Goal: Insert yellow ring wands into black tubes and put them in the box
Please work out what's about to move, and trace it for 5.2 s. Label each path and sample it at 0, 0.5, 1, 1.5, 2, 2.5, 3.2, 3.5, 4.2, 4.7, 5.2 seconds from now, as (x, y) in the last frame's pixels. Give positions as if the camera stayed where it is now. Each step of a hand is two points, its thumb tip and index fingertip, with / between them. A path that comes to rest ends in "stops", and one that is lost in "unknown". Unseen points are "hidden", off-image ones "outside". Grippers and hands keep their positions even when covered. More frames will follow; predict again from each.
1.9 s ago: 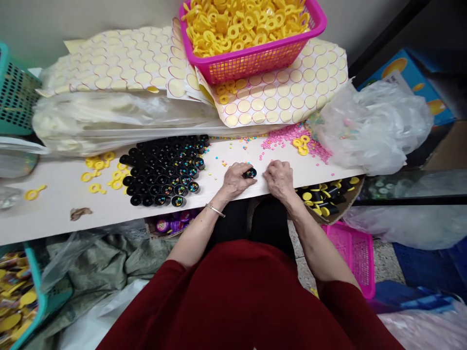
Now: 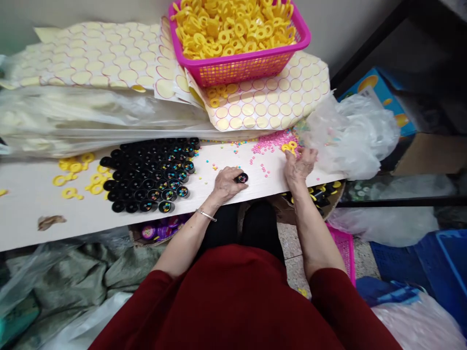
yellow ring wand: (286, 148) (286, 148) (286, 148) (286, 148) (286, 148) (286, 148) (286, 148) (286, 148) (279, 148) (270, 173) (245, 177)
right hand: (286, 150)/(291, 152) (270, 167)/(266, 169) (261, 167)/(258, 169) (257, 165)/(258, 168) (260, 167)/(257, 169) (243, 176)/(241, 178) (243, 176)/(238, 181) (259, 166)/(258, 165) (279, 149)/(278, 153) (265, 176)/(267, 169) (241, 181)/(242, 174)

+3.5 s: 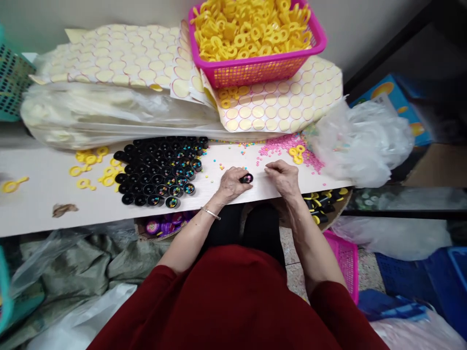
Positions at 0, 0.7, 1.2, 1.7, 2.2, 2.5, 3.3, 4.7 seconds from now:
black tube: (247, 179) (246, 178) (247, 178) (244, 178) (248, 180) (250, 180) (248, 180) (269, 223)
yellow ring wand: (293, 152) (287, 151) (276, 176) (252, 177) (251, 177) (255, 177) (249, 175) (273, 220)
left hand: (251, 184)/(248, 180) (251, 184)/(249, 179) (252, 185)/(250, 176) (251, 183)/(251, 177) (248, 175)/(252, 175) (252, 173)/(253, 177) (252, 178)/(252, 176) (272, 231)/(273, 221)
right hand: (266, 168)/(264, 166) (287, 152)/(286, 156) (271, 177)/(273, 171) (248, 181)/(249, 175) (246, 180)/(246, 174) (250, 177)/(246, 173) (253, 168)/(249, 176) (269, 222)/(266, 208)

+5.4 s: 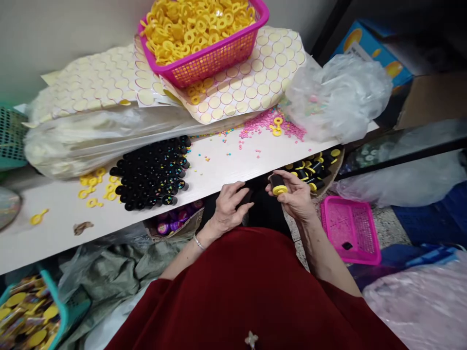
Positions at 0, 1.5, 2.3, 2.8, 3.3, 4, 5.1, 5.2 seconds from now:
black tube: (277, 182) (297, 173) hidden hidden hidden hidden hidden hidden
black tube: (182, 186) (182, 186) (179, 185) (215, 180) (234, 167) stops
yellow ring wand: (279, 190) (296, 175) hidden hidden hidden hidden hidden hidden
left hand: (251, 203)/(249, 190) (222, 188)/(216, 182) (188, 184)/(181, 187) (220, 180)/(213, 178) (241, 170)/(235, 164) (241, 173)/(237, 165) (236, 171)/(238, 167) (236, 171)/(238, 167)
right hand: (273, 198)/(274, 172) (286, 171)/(294, 167) (281, 138)/(280, 137) (254, 159)/(252, 160) (257, 157)/(254, 159) (254, 159)/(253, 161) (235, 166)/(231, 168) (235, 166)/(232, 169)

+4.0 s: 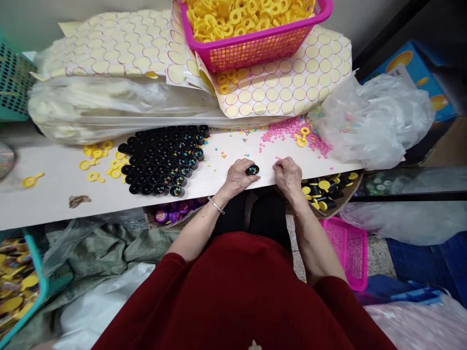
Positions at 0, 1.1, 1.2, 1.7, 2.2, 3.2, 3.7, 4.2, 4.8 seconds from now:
yellow ring wand: (305, 131) (305, 131) (305, 131) (305, 131) (305, 131) (304, 128) (267, 160) (257, 170) (258, 172)
left hand: (258, 177)/(255, 168) (253, 173)/(256, 171) (253, 173)/(256, 170) (255, 174)/(255, 172) (254, 174)/(256, 171) (256, 177)/(254, 170) (254, 174)/(256, 162) (258, 165)/(257, 169) (257, 167)/(258, 171)
right hand: (275, 165)/(273, 167) (255, 169)/(250, 170) (256, 169)/(250, 171) (257, 169)/(252, 172) (256, 169)/(252, 173) (299, 129)/(301, 132) (271, 162)/(275, 159) (257, 171)/(261, 169) (258, 171)/(261, 169)

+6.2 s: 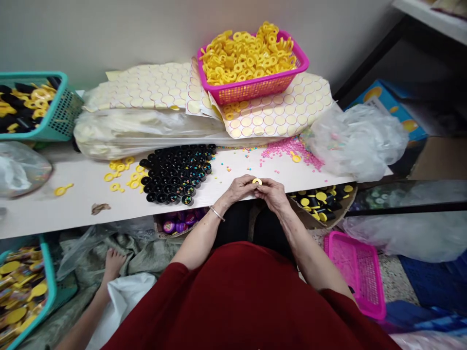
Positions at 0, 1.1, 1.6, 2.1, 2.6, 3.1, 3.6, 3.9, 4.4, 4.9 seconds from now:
black tube: (256, 187) (271, 222) (282, 212) hidden hidden hidden hidden hidden hidden hidden
yellow ring wand: (257, 182) (276, 220) (289, 208) hidden hidden hidden hidden hidden hidden hidden
left hand: (259, 185)/(259, 183) (274, 222)/(274, 223) (273, 218)/(280, 212) (217, 173)/(218, 172) (212, 170)/(212, 171) (248, 184)/(248, 177) (250, 185)/(251, 180) stops
right hand: (254, 185)/(258, 181) (271, 226)/(268, 206) (279, 211)/(283, 199) (336, 187)/(336, 191) (280, 171)/(278, 170) (274, 174)/(272, 175) (251, 180)/(250, 182) (251, 179)/(249, 184) (265, 172)/(265, 171) (293, 159)/(296, 159)

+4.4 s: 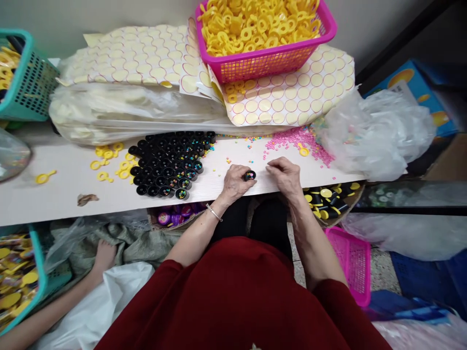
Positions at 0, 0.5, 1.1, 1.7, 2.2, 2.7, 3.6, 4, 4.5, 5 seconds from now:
black tube: (250, 176) (248, 175) (249, 175) (249, 177) (245, 176) (249, 180) (249, 183) (252, 196) (262, 213) (257, 217)
yellow ring wand: (304, 151) (300, 149) (274, 167) (266, 167) (248, 173) (252, 175) (250, 177) (255, 193) (264, 217) (261, 218)
left hand: (253, 180)/(252, 174) (252, 179)/(251, 172) (254, 181)/(251, 173) (253, 182)/(251, 174) (246, 179)/(248, 181) (252, 168)/(248, 179) (249, 166)/(247, 178) (261, 200)/(258, 193) (260, 220)/(269, 215) (260, 222)/(265, 221)
right hand: (267, 166)/(267, 166) (299, 151)/(302, 151) (277, 175)/(271, 173) (261, 169)/(264, 166) (248, 177)/(247, 174) (246, 177)/(248, 172) (250, 167)/(251, 172) (261, 186)/(259, 190) (266, 211)/(259, 207) (262, 226)/(256, 207)

